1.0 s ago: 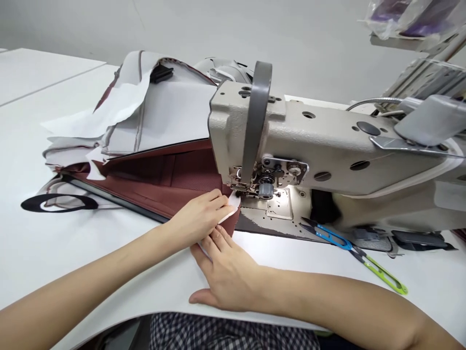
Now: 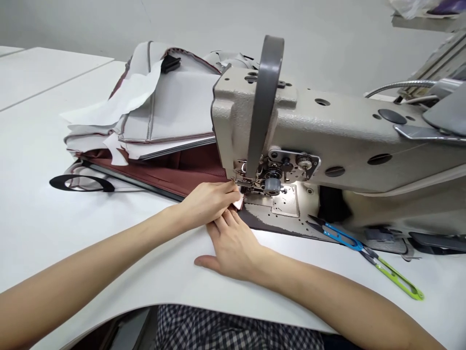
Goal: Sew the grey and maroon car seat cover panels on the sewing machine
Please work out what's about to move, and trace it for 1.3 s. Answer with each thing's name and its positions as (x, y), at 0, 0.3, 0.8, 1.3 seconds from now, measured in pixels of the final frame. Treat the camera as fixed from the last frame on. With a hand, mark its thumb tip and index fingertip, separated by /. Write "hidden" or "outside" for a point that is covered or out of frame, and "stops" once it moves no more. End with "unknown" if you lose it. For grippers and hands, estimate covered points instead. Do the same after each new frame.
left hand: (227, 197)/(233, 204) (233, 201)/(235, 207) (220, 204)/(238, 206) (225, 190)/(239, 194)
right hand: (191, 262)/(205, 218) (190, 264)/(205, 216) (205, 258)/(212, 243) (254, 207)/(241, 200)

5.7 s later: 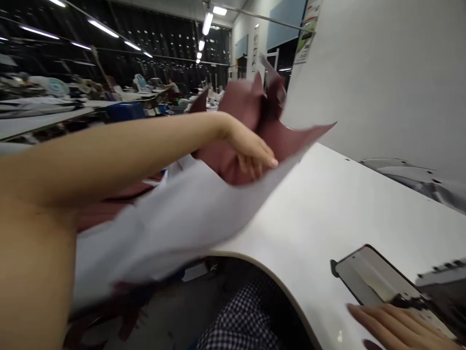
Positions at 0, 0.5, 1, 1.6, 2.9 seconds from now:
grey and maroon seat cover: (197, 194) (271, 211) (284, 166) (302, 198) (302, 200)

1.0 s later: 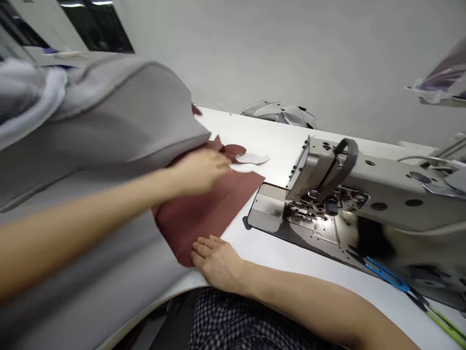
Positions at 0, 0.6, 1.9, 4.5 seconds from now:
grey and maroon seat cover: (116, 175) (184, 193) (186, 195) (172, 165)
left hand: (226, 185)/(231, 176) (259, 188)/(260, 187) (273, 201)/(278, 201) unknown
right hand: (196, 266)/(191, 255) (248, 282)/(235, 274) (245, 257)/(237, 258) (252, 210)/(248, 214)

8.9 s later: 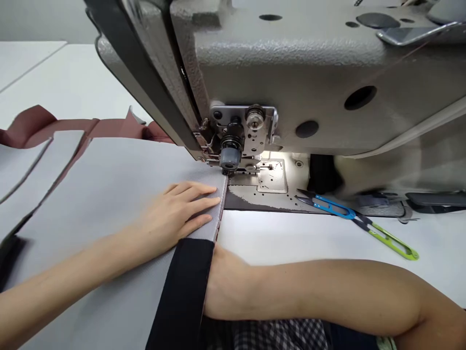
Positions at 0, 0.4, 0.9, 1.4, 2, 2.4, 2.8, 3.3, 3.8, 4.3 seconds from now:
grey and maroon seat cover: (33, 175) (40, 175) (40, 176) (55, 174) (48, 182) (51, 182) (41, 190) (26, 204) (28, 204) (24, 212)
grey panel with black fastener strips: (116, 224) (118, 223) (127, 207) (127, 209) (134, 203) (136, 195) (130, 198) (132, 195) (132, 191) (136, 186)
left hand: (212, 217)/(220, 205) (193, 212)/(218, 207) (205, 192)/(220, 192) (209, 220)/(221, 212) (216, 195)/(226, 189) (215, 193)/(226, 188) (215, 199)/(225, 190) (217, 195)/(226, 187) (218, 189)/(226, 181) (218, 196)/(225, 188)

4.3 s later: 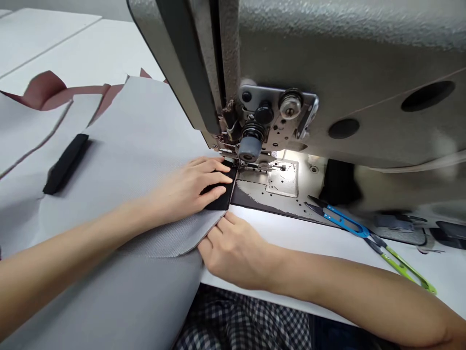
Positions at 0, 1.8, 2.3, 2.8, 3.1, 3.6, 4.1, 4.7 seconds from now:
grey and maroon seat cover: (33, 170) (17, 198) outside outside (8, 183) (62, 205) (66, 207) (62, 193)
grey panel with black fastener strips: (146, 163) (149, 146) (131, 148) (148, 128) (141, 141) (141, 148) (136, 145) (136, 135)
left hand: (225, 188)/(233, 181) (212, 176)/(222, 175) unknown
right hand: (209, 239)/(210, 245) (213, 210)/(219, 212) (211, 231)/(202, 235) (212, 246)/(204, 248) (208, 236)/(205, 236) (213, 240)/(207, 236) (218, 234)/(210, 233) (225, 217)/(216, 217)

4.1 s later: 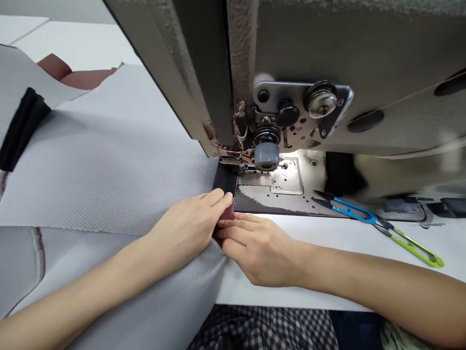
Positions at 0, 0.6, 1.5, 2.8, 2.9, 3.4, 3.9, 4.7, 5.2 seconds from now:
grey and maroon seat cover: (40, 258) (31, 242) (33, 230) outside hidden outside outside (46, 178) (48, 191)
grey panel with black fastener strips: (120, 165) (117, 153) (125, 142) hidden hidden (197, 167) (193, 163) (186, 156) (181, 152)
left hand: (213, 214)/(224, 212) (214, 202)/(225, 201) (228, 181)/(228, 188) unknown
right hand: (232, 249)/(221, 249) (236, 229)/(225, 230) (236, 203)/(231, 208) (208, 304)/(215, 293) (224, 253)/(227, 241) (235, 235)/(231, 233) (218, 231)/(209, 217) (238, 231)/(229, 218) (234, 219)/(227, 213)

